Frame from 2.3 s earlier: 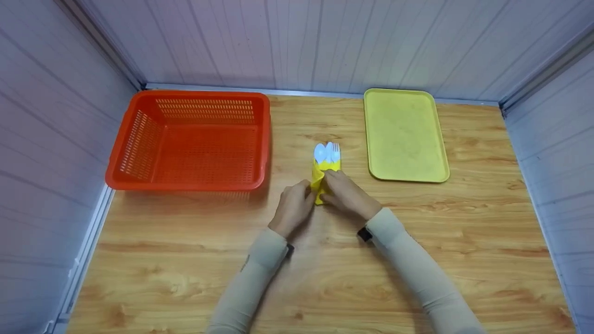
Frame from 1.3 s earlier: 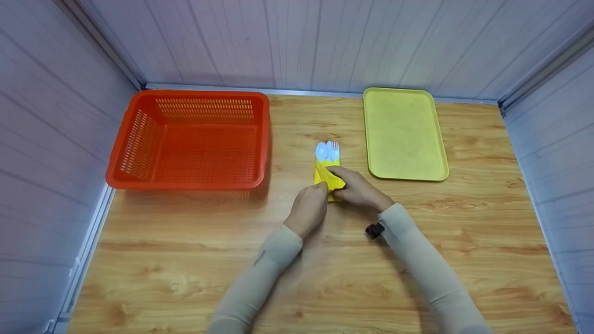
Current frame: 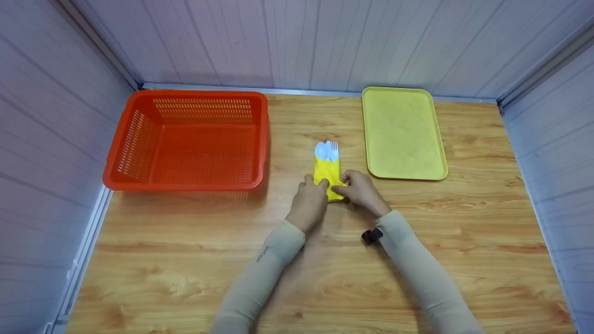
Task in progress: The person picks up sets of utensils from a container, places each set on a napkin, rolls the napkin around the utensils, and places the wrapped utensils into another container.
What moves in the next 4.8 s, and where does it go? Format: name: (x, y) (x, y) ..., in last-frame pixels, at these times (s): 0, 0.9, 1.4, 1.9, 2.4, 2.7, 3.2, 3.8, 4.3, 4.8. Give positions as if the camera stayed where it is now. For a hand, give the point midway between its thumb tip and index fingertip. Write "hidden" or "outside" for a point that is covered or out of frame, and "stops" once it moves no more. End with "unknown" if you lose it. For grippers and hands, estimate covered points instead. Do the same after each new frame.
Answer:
yellow napkin bundle with plastic utensils: (327, 172) (328, 172) (330, 172) (331, 174) (335, 176) (337, 180) (335, 183) (332, 184) (325, 183) (320, 180)
left hand: (321, 187) (320, 182) (324, 182) (328, 183) (330, 185) (330, 191) (331, 197) (328, 197) (323, 194) (321, 189)
right hand: (334, 185) (334, 184) (334, 186) (334, 190) (340, 192) (345, 200) (346, 207) (343, 206) (341, 204) (340, 195)

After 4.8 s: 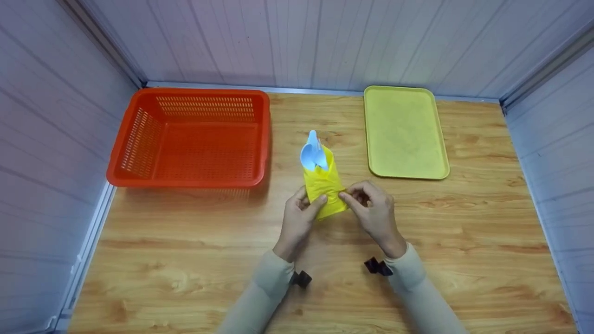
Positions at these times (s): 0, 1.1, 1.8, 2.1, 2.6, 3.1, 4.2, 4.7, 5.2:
yellow napkin bundle with plastic utensils: (321, 178) (329, 171) (334, 171) (333, 173) (333, 173) (331, 172) (242, 130) (245, 144) (246, 150)
left hand: (322, 187) (327, 182) (334, 185) (333, 187) (334, 187) (331, 187) (240, 142) (239, 154) (240, 159)

